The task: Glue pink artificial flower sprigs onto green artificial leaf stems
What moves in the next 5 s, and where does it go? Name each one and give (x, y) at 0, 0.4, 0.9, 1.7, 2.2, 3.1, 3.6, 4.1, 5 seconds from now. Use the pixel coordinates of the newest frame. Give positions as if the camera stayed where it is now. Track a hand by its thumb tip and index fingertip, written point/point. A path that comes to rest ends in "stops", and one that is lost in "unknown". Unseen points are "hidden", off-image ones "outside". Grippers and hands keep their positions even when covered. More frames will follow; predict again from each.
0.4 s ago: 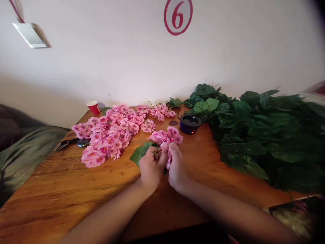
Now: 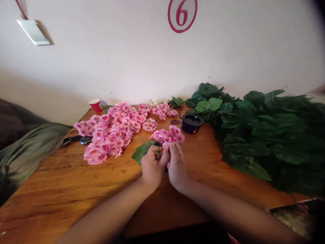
green leaf stem with pink flowers: (159, 142) (160, 143) (161, 147) (163, 149) (165, 147) (165, 148) (157, 144) (147, 133) (155, 140)
pink flower sprig: (168, 149) (169, 153) (174, 148) (198, 111) (197, 113) (198, 112) (198, 106) (191, 111) (191, 108)
left hand: (166, 148)/(161, 157) (166, 149)/(161, 158) (155, 147)/(161, 151) (162, 143)/(165, 151) (162, 143)/(165, 151) (162, 144)/(164, 153) (155, 142)/(153, 153) (143, 133)/(143, 142) (157, 142)/(153, 150)
right hand: (170, 143)/(168, 152) (168, 144)/(165, 148) (175, 134)/(175, 144) (199, 109)/(198, 113) (196, 111)/(195, 115) (198, 108)/(198, 113) (200, 101)/(199, 107) (192, 108)/(192, 113) (186, 101)/(187, 106)

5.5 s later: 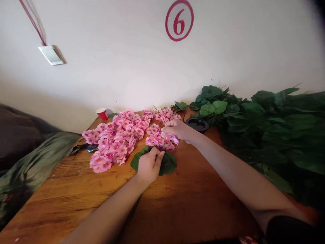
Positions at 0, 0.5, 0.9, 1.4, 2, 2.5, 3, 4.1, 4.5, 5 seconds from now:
green leaf stem with pink flowers: (159, 150) (158, 150) (158, 150) (158, 150) (158, 150) (158, 151) (157, 151) (157, 154) (157, 154) (162, 157)
pink flower sprig: (171, 136) (172, 135) (172, 135) (172, 136) (170, 136) (171, 137) (169, 136) (167, 139) (168, 140) (185, 162)
left hand: (162, 152)/(159, 160) (162, 152)/(158, 160) (162, 152)/(158, 160) (162, 152)/(159, 160) (162, 152)/(158, 160) (162, 152)/(159, 160) (162, 152)/(158, 161) (159, 152)/(156, 159) (160, 152)/(158, 159) (171, 167)/(165, 168)
right hand: (163, 131)/(172, 133) (164, 129)/(173, 131) (164, 130)/(173, 131) (163, 131)/(173, 131) (162, 132)/(172, 133) (161, 131)/(168, 133) (165, 142)/(165, 134) (160, 143)/(162, 135) (161, 144)/(161, 136) (176, 163)/(177, 158)

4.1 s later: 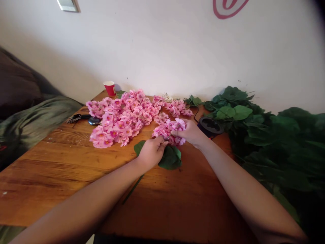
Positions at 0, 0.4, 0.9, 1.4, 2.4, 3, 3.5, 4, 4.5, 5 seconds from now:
green leaf stem with pink flowers: (164, 144) (163, 144) (167, 148) (170, 150) (171, 151) (171, 151) (171, 151) (171, 148) (169, 131) (154, 129)
pink flower sprig: (178, 131) (179, 132) (193, 160) (195, 162) (195, 166) (193, 166) (192, 167) (197, 159) hidden hidden
left hand: (166, 143)/(161, 149) (167, 143)/(163, 149) (176, 161)/(168, 160) (178, 162)/(169, 164) (173, 160)/(173, 166) (172, 159)/(173, 165) (174, 159)/(173, 166) (178, 159)/(171, 164) (164, 132)/(163, 143) (156, 133)/(158, 132)
right hand: (170, 134)/(172, 126) (170, 135)/(171, 126) (184, 159)/(184, 153) (187, 159)/(188, 161) (185, 162)/(189, 166) (183, 161)/(185, 164) (182, 161)/(185, 165) (194, 153)/(192, 153) (196, 159)/(196, 166) (179, 166)/(176, 158)

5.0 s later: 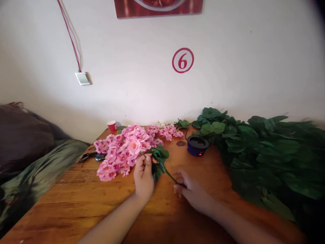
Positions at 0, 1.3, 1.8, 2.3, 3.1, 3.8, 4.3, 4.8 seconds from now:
left hand: (149, 158)/(152, 156) (180, 188)/(176, 194) (180, 188)/(180, 193) (181, 187)/(181, 192) (178, 186)/(180, 189) stops

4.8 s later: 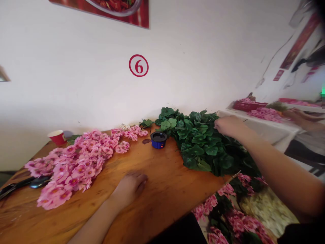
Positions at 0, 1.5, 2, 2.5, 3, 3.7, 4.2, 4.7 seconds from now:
green leaf stem: hidden (209, 105) (171, 193) (137, 170) (123, 160) (137, 161) (132, 159) (133, 150)
left hand: (144, 181)/(147, 184) (145, 183)/(146, 186) (136, 164)/(142, 178) unknown
right hand: (217, 127)/(219, 129) (229, 100)/(230, 102) (183, 155)/(179, 160) (136, 151)/(135, 150) (133, 169)/(133, 163) (142, 177)/(138, 166) (141, 175)/(136, 165) (138, 164)/(137, 160)

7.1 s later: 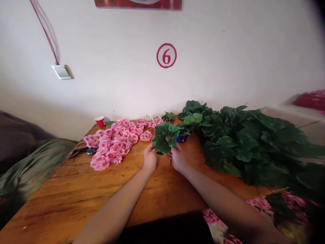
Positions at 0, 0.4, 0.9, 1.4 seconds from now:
left hand: (160, 147)/(161, 147) (151, 141)/(147, 140) (154, 137)/(153, 134) (155, 137)/(157, 135)

